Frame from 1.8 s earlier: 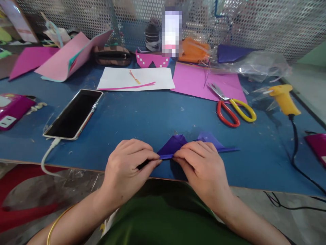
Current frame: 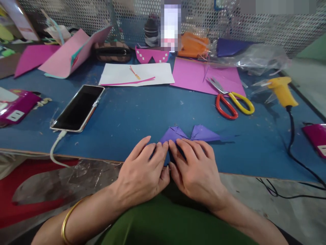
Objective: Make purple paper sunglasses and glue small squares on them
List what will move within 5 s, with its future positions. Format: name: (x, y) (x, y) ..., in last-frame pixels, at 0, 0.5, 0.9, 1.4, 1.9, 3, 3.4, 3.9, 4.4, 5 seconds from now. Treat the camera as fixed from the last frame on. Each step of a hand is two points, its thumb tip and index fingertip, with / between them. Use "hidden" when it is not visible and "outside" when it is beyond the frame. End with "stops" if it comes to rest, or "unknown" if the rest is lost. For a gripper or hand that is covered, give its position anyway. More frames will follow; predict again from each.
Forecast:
left hand: (166, 164)/(169, 145) (148, 165)/(149, 145) (167, 165)/(169, 145) (184, 164)/(182, 142) (188, 167)/(187, 142) (183, 161)/(186, 140) (184, 165)/(182, 139) unknown
right hand: (171, 163)/(169, 143) (171, 162)/(169, 143) (182, 159)/(181, 142) (192, 156)/(189, 141) (204, 154)/(200, 140) (191, 158)/(191, 139) (196, 156)/(193, 138) (219, 153)/(217, 137) (217, 152)/(216, 137) (204, 158)/(204, 137)

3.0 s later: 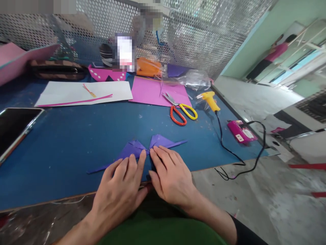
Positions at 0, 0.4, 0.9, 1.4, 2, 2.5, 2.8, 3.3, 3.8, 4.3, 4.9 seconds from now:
purple folded paper sunglasses: (148, 150) (148, 150) (147, 151) (148, 149) (146, 151) (148, 152) (148, 152) (149, 126) (139, 118) (138, 121) (140, 122)
right hand: (151, 170)/(150, 151) (155, 167)/(152, 150) (174, 159)/(172, 145) (173, 159)/(171, 144) (161, 167)/(160, 147) (174, 158)/(171, 147) (169, 154)/(164, 148) (164, 131)/(162, 135) (148, 121)/(149, 125) (139, 119)/(146, 125) (142, 120)/(147, 126)

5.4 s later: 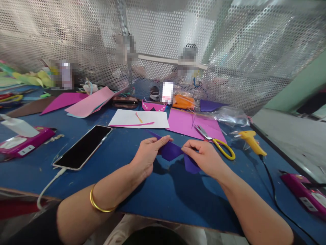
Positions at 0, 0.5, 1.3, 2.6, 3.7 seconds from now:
purple folded paper sunglasses: (181, 150) (183, 150) (180, 145) (173, 127) (182, 132)
left hand: (174, 135)/(172, 140) (172, 133)/(170, 138) (165, 129)/(165, 133) (152, 120)/(152, 121) (160, 124)/(160, 127)
right hand: (181, 148)/(185, 156) (184, 146)/(186, 154) (187, 146)/(186, 149) (206, 125)/(200, 129) (202, 129)/(200, 129)

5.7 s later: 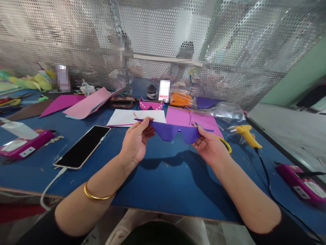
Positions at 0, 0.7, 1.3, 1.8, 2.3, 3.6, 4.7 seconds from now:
left hand: (151, 116)/(152, 119) (151, 115)/(155, 119) (163, 125)/(160, 127) (165, 127)/(162, 129) (161, 125)/(160, 126) (156, 122)/(153, 125) (155, 122)/(152, 126)

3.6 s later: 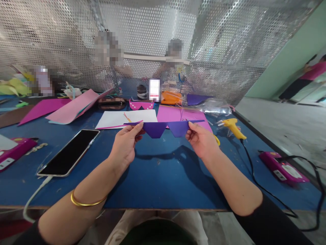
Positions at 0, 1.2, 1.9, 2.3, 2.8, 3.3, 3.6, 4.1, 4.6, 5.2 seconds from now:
purple folded paper sunglasses: (167, 125) (166, 125) (164, 126) (163, 125) (164, 126) (163, 125) (164, 127) (164, 130) (167, 150) (166, 161)
left hand: (145, 122)/(142, 125) (144, 122)/(141, 127) (147, 125)/(145, 128) (146, 124)/(144, 126) (142, 119)/(144, 122) (138, 117)/(142, 121) (138, 119)/(144, 122) (144, 121)/(145, 124) (153, 144)/(152, 142) (157, 160)/(156, 161)
right hand: (186, 122)/(193, 126) (186, 121)/(191, 126) (185, 122)/(189, 126) (186, 120)/(190, 126) (186, 120)/(191, 126) (187, 122)/(190, 126) (186, 124)/(188, 126) (189, 123)/(190, 125) (172, 148)/(170, 150) (168, 161)/(170, 163)

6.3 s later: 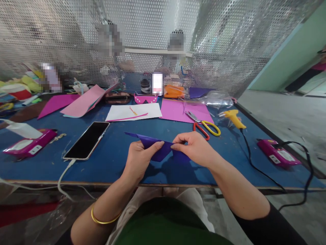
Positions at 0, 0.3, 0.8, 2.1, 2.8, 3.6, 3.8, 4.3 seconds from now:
purple folded paper sunglasses: (170, 146) (170, 146) (171, 145) (164, 135) (177, 139) stops
left hand: (166, 142)/(164, 146) (165, 141)/(164, 149) (161, 139)/(159, 139) (154, 131)/(151, 131) (166, 135)/(162, 134) (161, 134)/(160, 135) (160, 133)/(160, 135) (159, 133)/(157, 134)
right hand: (171, 145)/(173, 150) (172, 145)/(172, 149) (176, 144)/(175, 147) (216, 128)/(213, 125) (193, 133)/(193, 133) (205, 134)/(205, 136) (206, 134)/(205, 135) (200, 134)/(201, 133)

